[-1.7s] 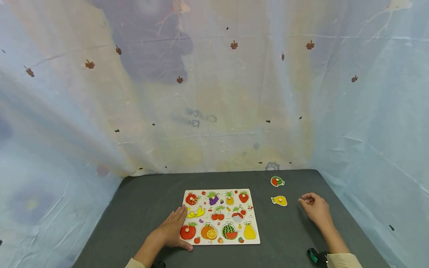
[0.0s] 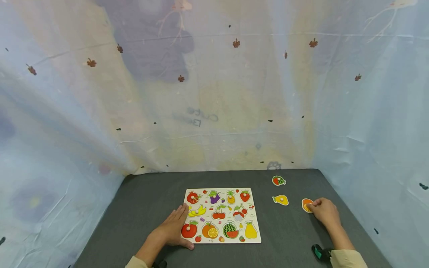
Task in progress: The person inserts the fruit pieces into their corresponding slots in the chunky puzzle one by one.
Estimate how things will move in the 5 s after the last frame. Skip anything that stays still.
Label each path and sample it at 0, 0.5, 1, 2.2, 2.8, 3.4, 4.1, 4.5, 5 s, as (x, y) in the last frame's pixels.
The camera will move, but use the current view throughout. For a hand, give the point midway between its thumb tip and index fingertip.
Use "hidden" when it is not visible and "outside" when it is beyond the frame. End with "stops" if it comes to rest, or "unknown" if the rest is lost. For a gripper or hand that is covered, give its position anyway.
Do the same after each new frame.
orange fruit puzzle piece: (309, 205) (295, 201) (276, 199) (245, 205) (228, 215) (217, 223) (211, 229) stops
right hand: (310, 207) (295, 202) (276, 201) (243, 207) (226, 216) (214, 225) (208, 231) stops

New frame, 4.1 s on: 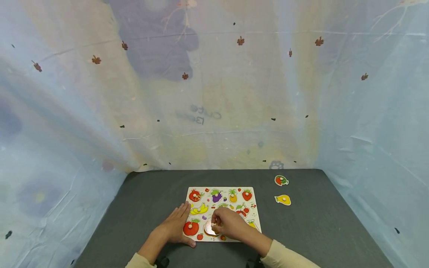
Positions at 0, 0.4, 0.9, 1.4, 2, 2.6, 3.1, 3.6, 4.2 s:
right hand: (210, 229) (209, 230) (209, 230) (214, 231) (229, 220) (251, 199) (266, 187) (273, 182) (278, 180)

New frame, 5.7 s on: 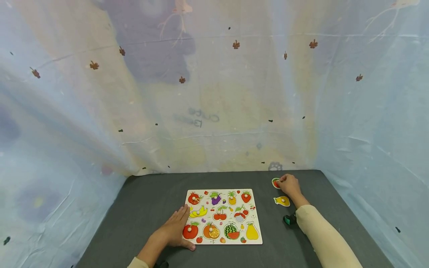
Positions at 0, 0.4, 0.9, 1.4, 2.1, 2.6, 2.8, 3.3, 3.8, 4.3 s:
watermelon puzzle piece: (278, 183) (274, 182) (265, 184) (259, 190) (247, 200) (239, 213) (237, 218) (232, 228) (232, 231) (231, 231)
right hand: (278, 183) (272, 183) (263, 185) (257, 191) (244, 203) (236, 216) (234, 220) (230, 229) (227, 232) (227, 233)

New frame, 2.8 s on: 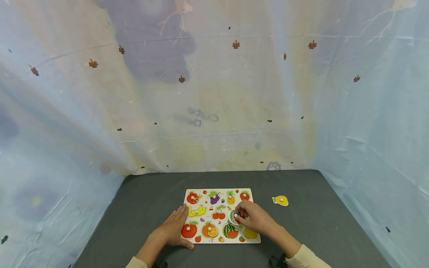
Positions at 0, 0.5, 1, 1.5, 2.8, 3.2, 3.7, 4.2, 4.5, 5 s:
watermelon puzzle piece: (236, 217) (231, 227) stops
right hand: (233, 219) (229, 228) (226, 231) (225, 232) (241, 218) (260, 203) (274, 197) (279, 200) stops

